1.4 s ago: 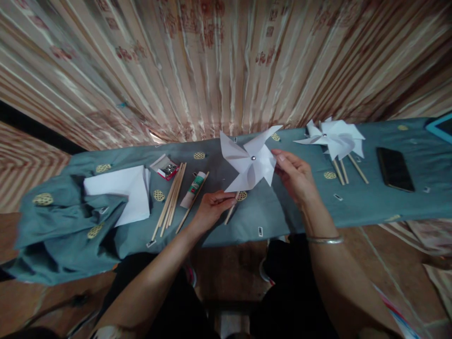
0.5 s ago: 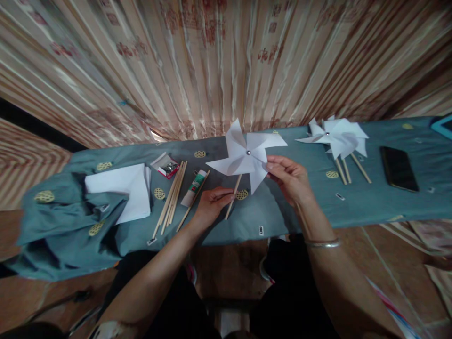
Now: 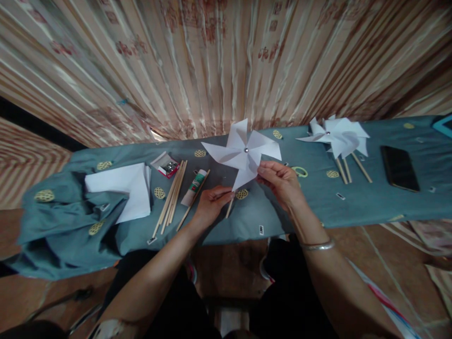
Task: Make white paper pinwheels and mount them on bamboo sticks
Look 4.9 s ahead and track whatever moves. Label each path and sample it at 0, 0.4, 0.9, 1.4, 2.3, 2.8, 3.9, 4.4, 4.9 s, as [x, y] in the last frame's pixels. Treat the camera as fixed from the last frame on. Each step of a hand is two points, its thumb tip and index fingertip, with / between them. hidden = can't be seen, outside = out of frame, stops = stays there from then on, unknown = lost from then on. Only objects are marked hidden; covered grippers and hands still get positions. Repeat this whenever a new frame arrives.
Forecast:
right hand: [256, 170]/[259, 167] [251, 174]/[249, 176] [295, 150]/[290, 149] [279, 160]/[274, 162] [268, 168]/[267, 173] [282, 159]/[276, 167] [271, 165]/[271, 161] [267, 168]/[265, 167] [260, 171]/[260, 175]

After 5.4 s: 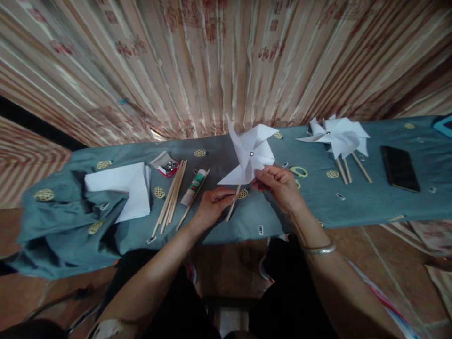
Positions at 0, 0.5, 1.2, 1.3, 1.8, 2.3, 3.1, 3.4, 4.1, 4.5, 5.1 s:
white paper pinwheel on a bamboo stick: [251, 155] [250, 156] [248, 153] [250, 155] [259, 161] [253, 156] [248, 154] [248, 154] [249, 155] [245, 154] [249, 155]
right hand: [254, 172]/[257, 181] [252, 172]/[254, 184] [283, 164]/[276, 171] [294, 158]/[289, 163] [291, 155]/[293, 151] [284, 159]/[285, 156] [262, 170]/[260, 174] [258, 173]/[257, 175] [250, 176]/[249, 183] [278, 165]/[276, 171] [267, 169]/[269, 171]

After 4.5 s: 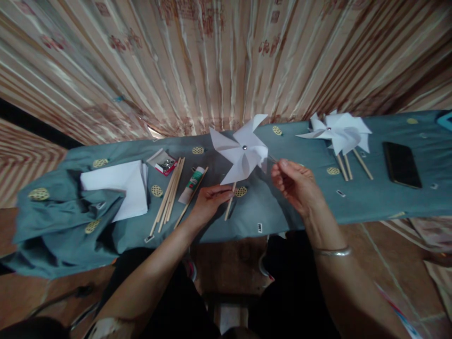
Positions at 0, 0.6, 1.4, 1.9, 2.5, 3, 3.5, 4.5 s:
white paper pinwheel on a bamboo stick: [244, 151] [248, 152] [256, 158] [260, 163] [255, 158] [253, 156] stops
left hand: [237, 193]/[237, 190] [238, 194]/[238, 192] [241, 201]/[241, 196] [242, 203]/[242, 199] [241, 200]/[241, 198] [239, 199]/[240, 197] stops
right hand: [277, 162]/[275, 168] [266, 166]/[268, 168] [277, 159]/[275, 157] [275, 161]/[279, 156] [268, 165]/[269, 163] [265, 167]/[264, 169] [257, 171]/[257, 175] [301, 151]/[294, 152]

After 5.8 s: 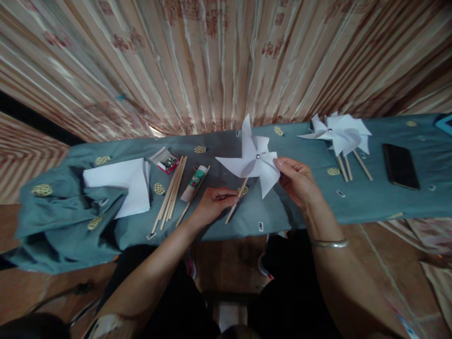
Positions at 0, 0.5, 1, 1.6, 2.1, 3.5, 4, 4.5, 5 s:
white paper pinwheel on a bamboo stick: [257, 158] [255, 157] [254, 157] [254, 155] [279, 146] [340, 134] stops
left hand: [243, 201]/[242, 198] [243, 200]/[242, 199] [243, 200]/[243, 196] [245, 200]/[244, 198] [247, 203]/[247, 200] [233, 217]/[238, 217] [208, 214]/[210, 220] [235, 249]/[236, 250] [240, 273]/[238, 270]
right hand: [274, 162]/[273, 165] [267, 165]/[267, 171] [260, 169]/[257, 173] [246, 180]/[246, 181] [263, 177]/[264, 183] [261, 178]/[258, 179] [182, 245]/[173, 241] [126, 221]/[132, 207] [147, 207]/[151, 209]

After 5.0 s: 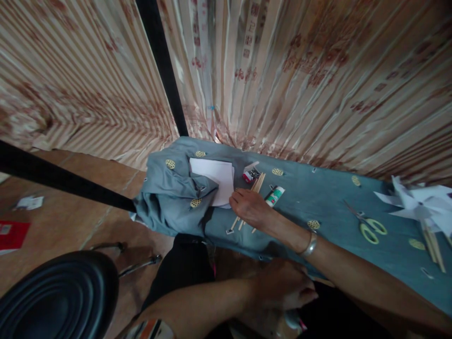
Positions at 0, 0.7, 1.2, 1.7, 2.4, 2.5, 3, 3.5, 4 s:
square white paper sheet: [217, 181] [235, 193] [403, 215] [315, 221] [305, 214] stops
left hand: [317, 302]/[309, 298] [315, 285]/[305, 288] [325, 261]/[328, 259] [304, 237]/[308, 234] [310, 256]/[316, 232] [308, 256]/[312, 231] [308, 254]/[311, 228] [309, 253]/[309, 225] [309, 253]/[307, 226]
right hand: [235, 203]/[233, 205] [265, 204]/[259, 206] [447, 248]/[439, 242] [337, 253]/[331, 251] [320, 217]/[317, 217] [320, 216]/[316, 216] [318, 214]/[317, 212] [319, 213]/[317, 211] [314, 222]/[317, 208]

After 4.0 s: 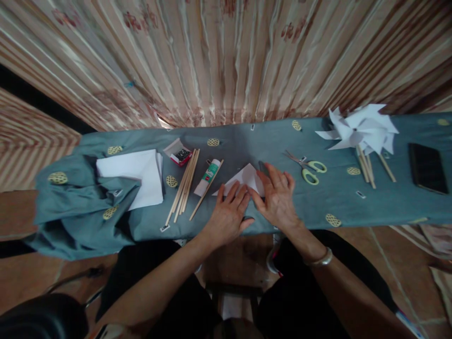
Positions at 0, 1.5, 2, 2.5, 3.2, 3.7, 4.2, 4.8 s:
square white paper sheet: [246, 181] [249, 184] [250, 183] [281, 161] [257, 185] [257, 205] [254, 197] [253, 192]
left hand: [253, 221]/[250, 194] [226, 221]/[221, 198] [223, 213]/[221, 190] [255, 211]/[267, 186] [258, 205]/[260, 206] [246, 223]/[251, 223] [241, 215]/[245, 214] [252, 220]/[263, 205]
right hand: [251, 189]/[254, 172] [277, 194]/[277, 182] [272, 194]/[272, 184] [295, 185]/[294, 185] [279, 202]/[264, 190] [281, 215]/[271, 209] [274, 212]/[267, 211] [269, 194]/[266, 190]

